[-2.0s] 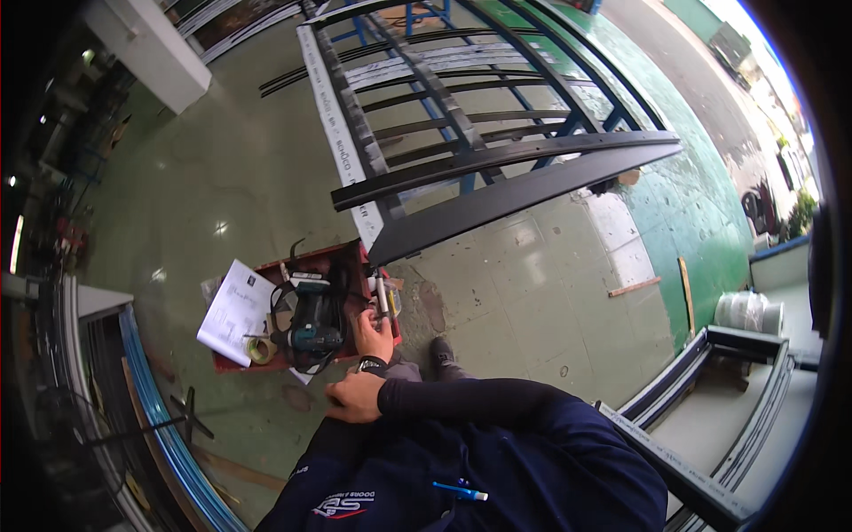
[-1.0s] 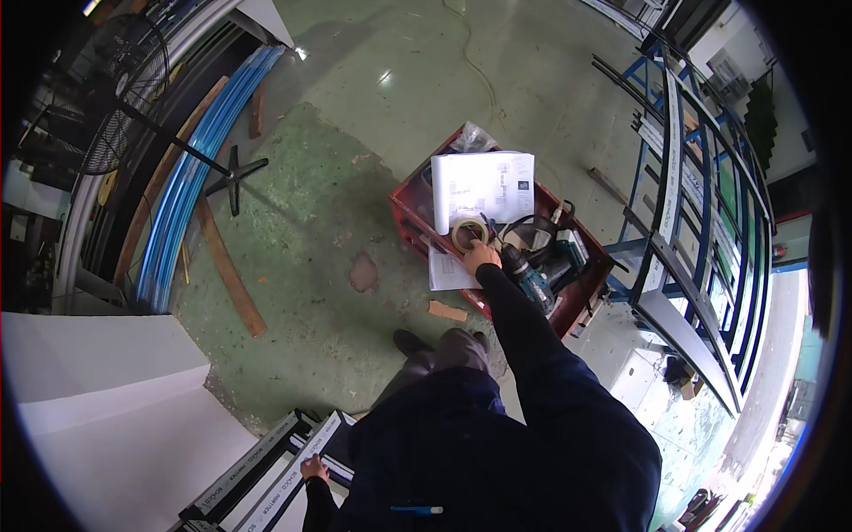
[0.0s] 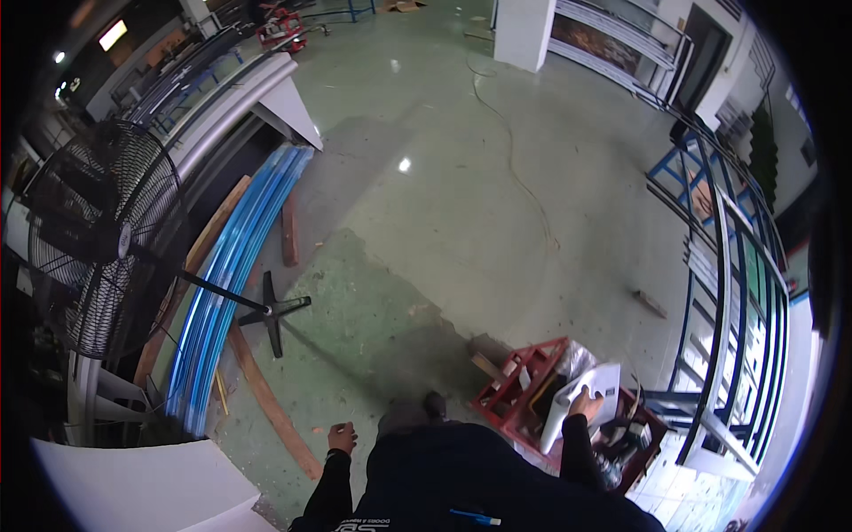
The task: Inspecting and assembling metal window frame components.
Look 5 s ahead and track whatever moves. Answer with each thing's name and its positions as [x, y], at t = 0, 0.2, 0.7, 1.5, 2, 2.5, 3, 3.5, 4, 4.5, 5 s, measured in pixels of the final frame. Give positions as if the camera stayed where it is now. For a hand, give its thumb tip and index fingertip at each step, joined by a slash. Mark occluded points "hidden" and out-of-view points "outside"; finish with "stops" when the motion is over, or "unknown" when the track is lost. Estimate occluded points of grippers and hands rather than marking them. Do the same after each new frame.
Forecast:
left hand: [355, 420]/[352, 422] [373, 400]/[367, 402] [349, 216]/[348, 227] [370, 114]/[369, 122] [355, 44]/[354, 48] [354, 31]/[353, 35] [340, 17]/[340, 20] [345, 3]/[344, 5] [338, 5]/[336, 8] outside outside
right hand: [584, 383]/[594, 383] [559, 247]/[537, 260] outside outside [421, 54]/[426, 57] [390, 18]/[395, 22] [376, 8]/[379, 11] outside/[378, 2] outside outside outside

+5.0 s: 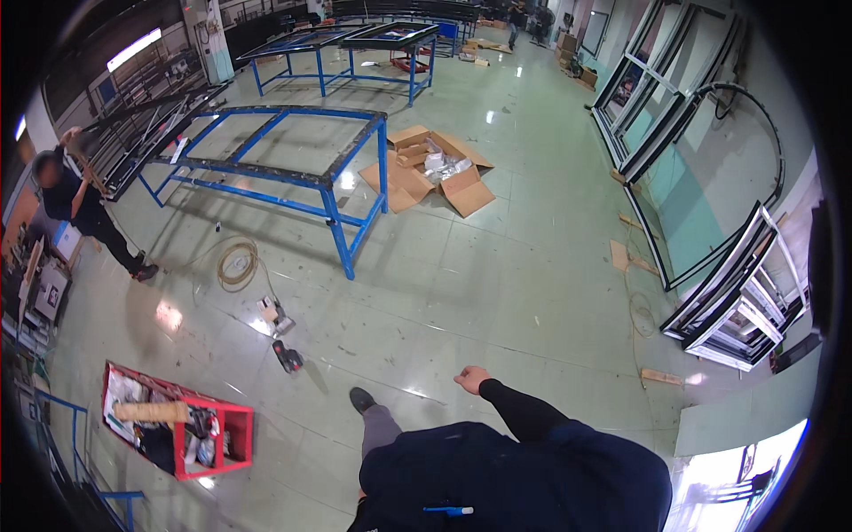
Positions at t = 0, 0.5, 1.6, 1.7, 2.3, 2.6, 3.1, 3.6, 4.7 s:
black window frame with white protective tape: [149, 133] [149, 133] [149, 133] [149, 133] [149, 133] [149, 133] [149, 133] [149, 133] [133, 115]
left hand: [363, 479]/[359, 483] [242, 299]/[244, 301] [215, 210]/[213, 219] [207, 207]/[206, 215] [200, 185]/[200, 191] [191, 181]/[189, 189] [160, 209]/[162, 215] [144, 213]/[146, 219] [112, 192]/[110, 200]
right hand: [451, 377]/[459, 376] [344, 286]/[354, 291] [265, 148]/[274, 152] [265, 146]/[274, 154] [266, 147]/[273, 152] [235, 129]/[241, 126] [166, 140]/[168, 138] [171, 147]/[175, 143] [145, 147]/[147, 147]

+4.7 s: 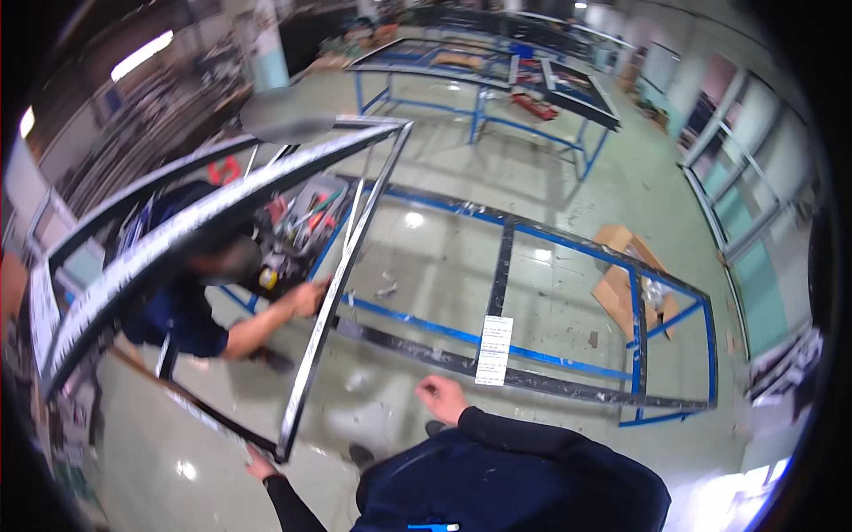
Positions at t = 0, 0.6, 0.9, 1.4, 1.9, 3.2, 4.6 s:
left hand: [250, 448]/[246, 455] [287, 449]/[290, 449] [282, 452]/[283, 450] [285, 457]/[287, 454] [286, 451]/[289, 450] [270, 447]/[278, 450] [272, 446]/[282, 453]
right hand: [418, 390]/[422, 387] [300, 462]/[309, 457] [291, 453]/[305, 448] [280, 440]/[296, 450] [280, 441]/[297, 446] [275, 453]/[299, 451] [279, 453]/[301, 451]

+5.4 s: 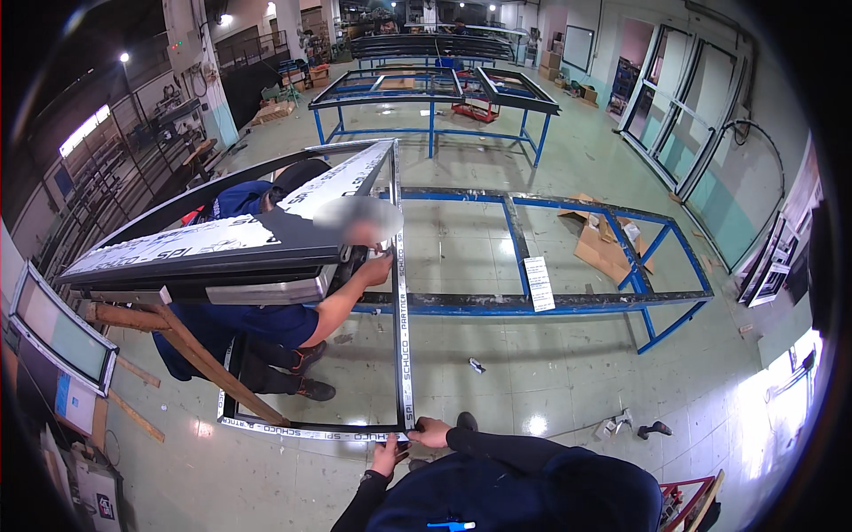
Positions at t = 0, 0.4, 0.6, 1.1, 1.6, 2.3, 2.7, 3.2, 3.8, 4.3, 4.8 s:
black window frame with white protective tape: [402, 285] [399, 288] [403, 294] [404, 314] [403, 311] [400, 285] [398, 281] [394, 287] [394, 286] [392, 289] [390, 271]
left hand: [392, 432]/[396, 443] [392, 437]/[397, 450] [394, 434]/[400, 435] [392, 432]/[396, 433] [411, 432]/[402, 430] [395, 428]/[391, 431] [389, 427]/[393, 434] [381, 432]/[394, 438] [381, 430]/[393, 436] [380, 433]/[390, 438] [378, 439]/[380, 440]
right hand: [408, 434]/[418, 430] [405, 437]/[419, 432] [407, 433]/[420, 430] [415, 438]/[421, 431] [431, 400]/[438, 406] [481, 309]/[488, 301] [482, 283]/[489, 293] stops

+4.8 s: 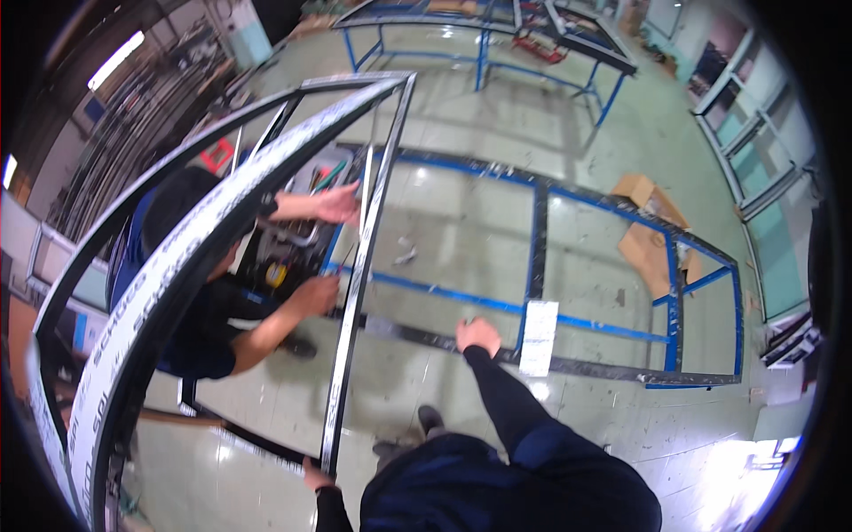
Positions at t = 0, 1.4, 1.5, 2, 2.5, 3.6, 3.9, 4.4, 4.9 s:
black window frame with white protective tape: [363, 259] [371, 252] [372, 252] [375, 251] [374, 251] [373, 251] [365, 264] [367, 278] [366, 256]
left hand: [305, 457]/[312, 454] [316, 452]/[327, 453] [316, 452]/[327, 453] [316, 451]/[327, 454] [317, 452]/[329, 455] [315, 453]/[326, 456] [336, 457]/[320, 449] [317, 453]/[328, 457] [316, 454]/[325, 453]

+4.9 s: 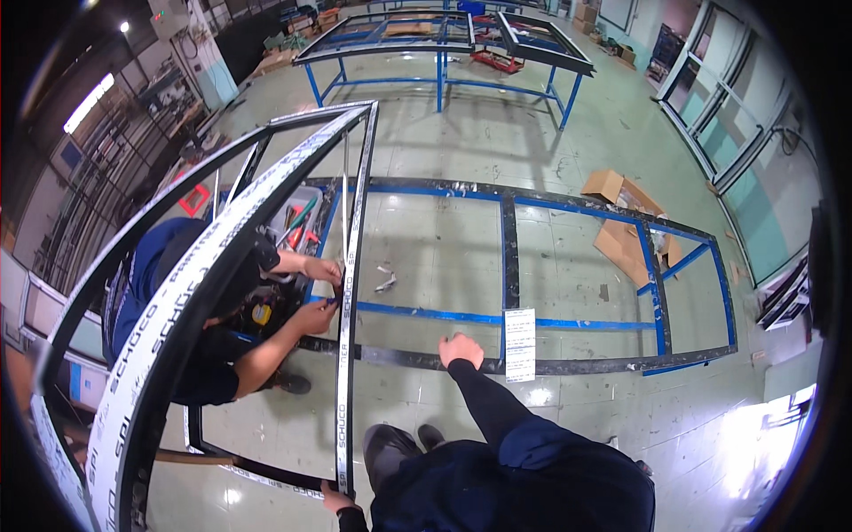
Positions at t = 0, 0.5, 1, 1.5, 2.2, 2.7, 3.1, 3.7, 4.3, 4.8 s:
left hand: [322, 479]/[332, 478] [338, 473]/[331, 473] [331, 474]/[327, 473] [326, 473]/[330, 474] [332, 477]/[326, 473] [342, 477]/[326, 471] [347, 477]/[327, 472] [336, 477]/[328, 473] stops

